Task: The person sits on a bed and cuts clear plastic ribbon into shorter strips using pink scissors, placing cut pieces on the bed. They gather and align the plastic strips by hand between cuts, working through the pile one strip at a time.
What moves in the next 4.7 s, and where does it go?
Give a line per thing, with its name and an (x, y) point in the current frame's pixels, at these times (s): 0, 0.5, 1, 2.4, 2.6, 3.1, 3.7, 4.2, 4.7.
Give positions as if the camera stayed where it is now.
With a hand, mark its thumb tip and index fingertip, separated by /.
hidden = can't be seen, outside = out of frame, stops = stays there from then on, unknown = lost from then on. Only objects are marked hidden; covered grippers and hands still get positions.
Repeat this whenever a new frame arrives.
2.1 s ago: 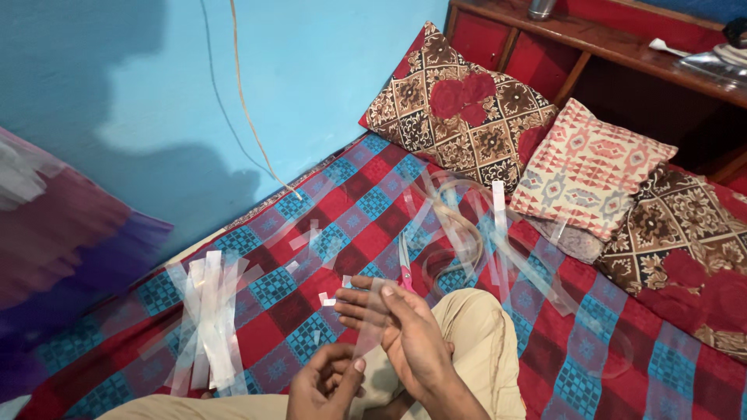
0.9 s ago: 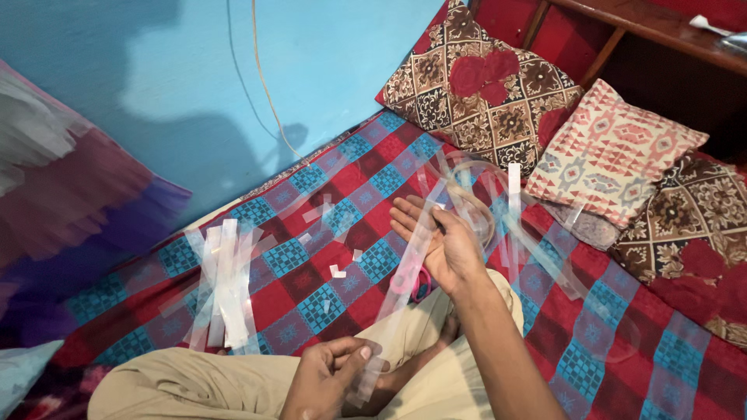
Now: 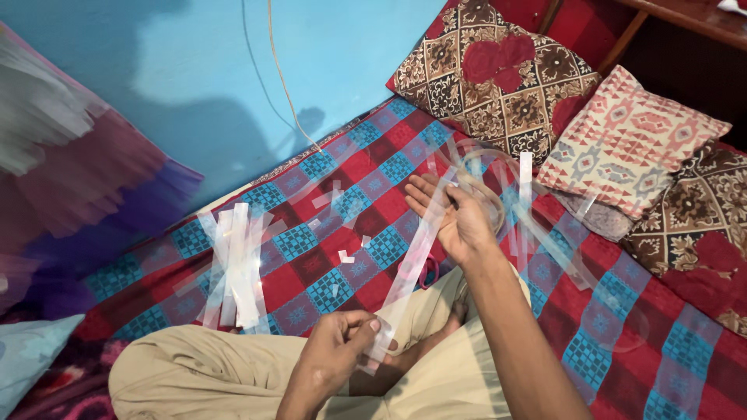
clear plastic strip: (409, 275) (409, 269) (405, 271) (379, 313) (378, 337) (374, 286) (372, 317) (370, 324) (361, 329)
clear plastic strip: (411, 271) (412, 264) (407, 267) (382, 306) (380, 334) (371, 280) (370, 311) (367, 318) (361, 324)
left hand: (376, 321)/(389, 333) (374, 322)/(387, 329) (375, 318)/(386, 327) (368, 315)/(376, 325) (379, 330)/(375, 329) (342, 281)/(344, 265) (364, 274)/(366, 286) (363, 278)/(363, 273) (353, 276)/(358, 273)
right hand: (447, 184)/(424, 176) (447, 187)/(422, 182) (433, 215)/(409, 210) (412, 272)/(412, 266) (394, 309)/(395, 275) (390, 295)/(383, 297) (378, 316)/(365, 319) (372, 313)/(363, 314) (362, 319)/(359, 326)

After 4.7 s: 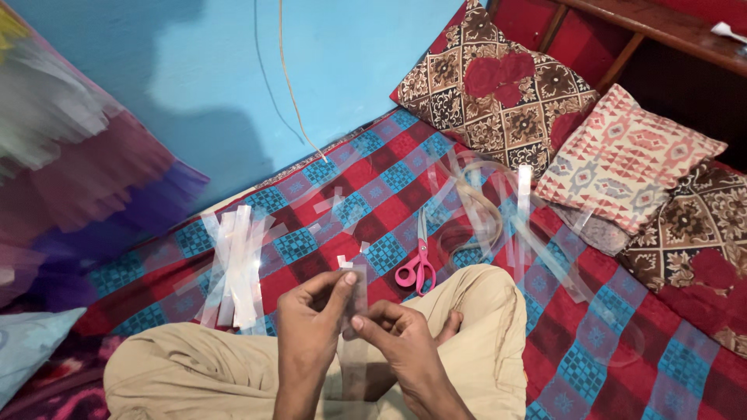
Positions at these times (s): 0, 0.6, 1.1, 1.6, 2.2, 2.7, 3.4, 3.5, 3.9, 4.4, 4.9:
clear plastic strip: (355, 333) (354, 334) (355, 317) (356, 293) (348, 283) (345, 282) (344, 306) (345, 320) (369, 350) (355, 317) (360, 295)
clear plastic strip: (355, 327) (355, 328) (355, 317) (357, 298) (349, 288) (346, 287) (346, 309) (346, 324) (372, 351) (359, 316) (366, 293)
left hand: (349, 279)/(354, 276) (349, 277)/(355, 278) (345, 244)/(352, 253) (345, 202)/(347, 209) (337, 188)/(337, 199) (332, 185)/(332, 198) (322, 203)/(293, 195) (357, 242)/(337, 211) (365, 341)/(362, 333) (351, 311)/(345, 312) (364, 290)/(356, 293)
right hand: (356, 322)/(353, 329) (358, 321)/(352, 329) (355, 333)/(342, 338) (357, 333)/(349, 339) (352, 344)/(348, 347) (350, 354)/(352, 364) (353, 356)/(360, 360) (359, 361)/(367, 362) (384, 358)/(386, 351) (375, 307)/(375, 307) (407, 255)/(406, 263)

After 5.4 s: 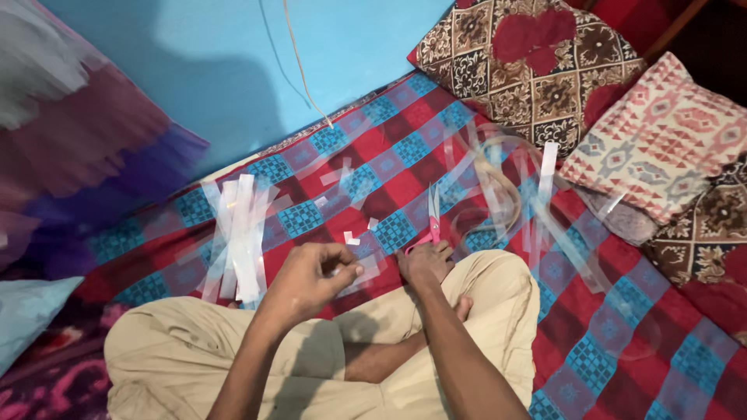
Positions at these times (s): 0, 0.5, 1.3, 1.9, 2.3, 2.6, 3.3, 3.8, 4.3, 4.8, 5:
pink scissors: (434, 228) (436, 228) (369, 295) (366, 292) (368, 287) (410, 244) (419, 232) stops
clear plastic strip: (354, 274) (350, 264) (337, 260) (338, 266) (338, 267) (335, 271) (324, 259) (345, 312) (318, 296) (252, 324) (253, 321)
clear plastic strip: (360, 272) (356, 261) (343, 258) (344, 263) (343, 264) (340, 267) (326, 254) (343, 282) (373, 305) (270, 222) (260, 220)
left hand: (358, 269)/(350, 269) (352, 264)/(346, 265) (340, 258)/(328, 269) (341, 264)/(324, 275) (341, 265)/(325, 275) (337, 267)/(328, 277) (328, 225)/(328, 233) (342, 288)/(344, 283) (318, 292)/(329, 299) (256, 335)/(263, 349) (256, 330)/(266, 343)
right hand: (396, 251)/(431, 247) (417, 239)/(439, 232) (379, 358)/(359, 320) (362, 351)/(356, 320) (361, 345)/(360, 326) (393, 273)/(410, 257) (316, 300)/(313, 293) (346, 301)/(348, 301) (372, 297)/(365, 298) (274, 217)/(273, 206) (284, 226)/(293, 216)

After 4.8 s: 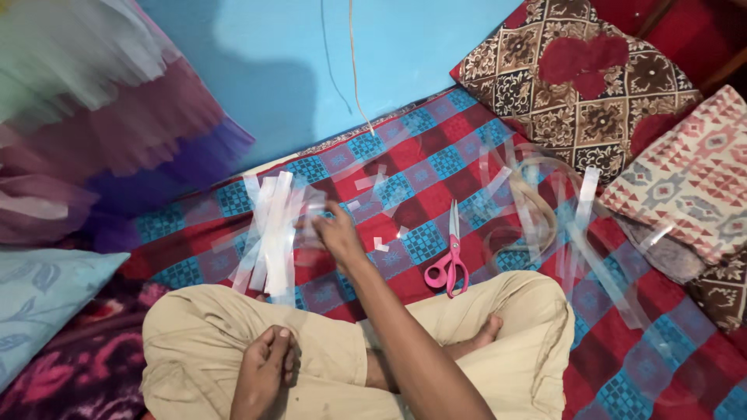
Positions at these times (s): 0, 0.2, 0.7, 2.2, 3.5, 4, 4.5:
clear plastic strip: (281, 321) (283, 318) (289, 304) (289, 305) (294, 308) (341, 297) (385, 306)
clear plastic strip: (582, 216) (582, 216) (582, 216) (583, 228) (724, 225) (505, 231) (399, 281)
left hand: (284, 332)/(290, 347) (285, 327)/(293, 341) (292, 309)/(302, 317) (293, 309)/(299, 319) (299, 318)/(304, 325) (341, 308)/(346, 313) (381, 322)/(372, 315)
right hand: (314, 217)/(313, 206) (321, 227)/(330, 218) (546, 259)/(543, 254) (560, 260)/(576, 270) (731, 203)/outside (527, 231)/(523, 222) (424, 246)/(394, 258)

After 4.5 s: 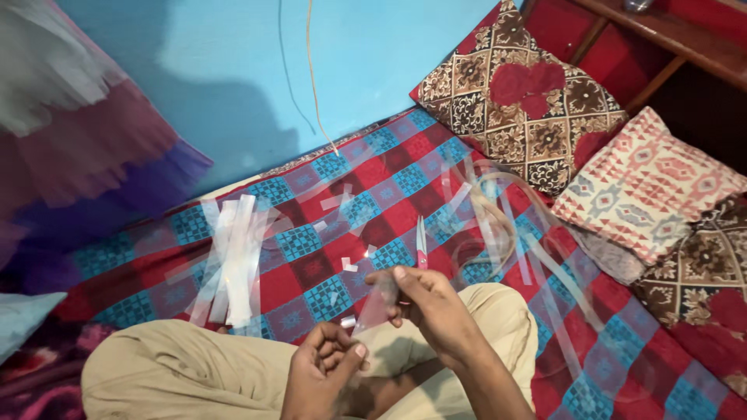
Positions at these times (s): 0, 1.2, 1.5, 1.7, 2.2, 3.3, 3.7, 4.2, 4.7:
clear plastic strip: (362, 333) (357, 342) (359, 345) (365, 340) (373, 307) (366, 295) (313, 271) (324, 309) (367, 336)
clear plastic strip: (376, 306) (362, 324) (363, 328) (369, 326) (374, 302) (367, 290) (310, 267) (329, 314) (371, 334)
left hand: (358, 349)/(349, 342) (349, 367)/(355, 361) (348, 376)/(355, 371) (351, 386)/(360, 382) (359, 365)/(365, 368) (359, 357)/(359, 363) (328, 322)/(333, 325) (310, 336)/(266, 329) (368, 339)/(365, 333)
right hand: (399, 268)/(369, 282) (377, 286)/(352, 291) (380, 282)/(356, 289) (384, 273)/(362, 281) (396, 222)/(375, 228) (391, 214)/(371, 222) (349, 338)/(347, 335) (363, 329)/(364, 325) (378, 328)/(374, 322)

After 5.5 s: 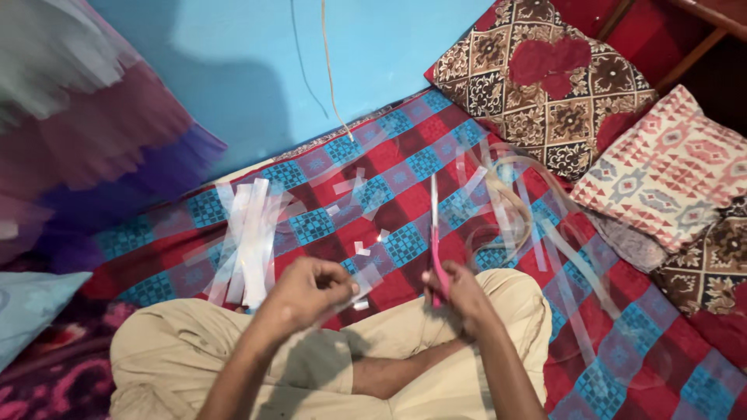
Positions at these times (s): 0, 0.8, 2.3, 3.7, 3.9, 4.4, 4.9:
pink scissors: (435, 245) (383, 316) (436, 245) stops
clear plastic strip: (356, 287) (346, 287) (340, 286) (267, 360) (266, 361) (267, 354) (265, 349)
clear plastic strip: (363, 282) (354, 282) (344, 280) (305, 230) (280, 234) hidden hidden
left hand: (355, 291)/(351, 299) (352, 283)/(341, 290) (354, 253)/(356, 266) (248, 320)/(259, 332) (245, 317)/(257, 328) (251, 320)/(262, 329) (252, 315)/(263, 323)
right hand: (425, 271)/(428, 272) (379, 376)/(383, 353) (370, 295)/(360, 287) (301, 230)/(300, 231) (280, 227)/(284, 226) (296, 234)/(297, 214) (353, 232)/(348, 245)

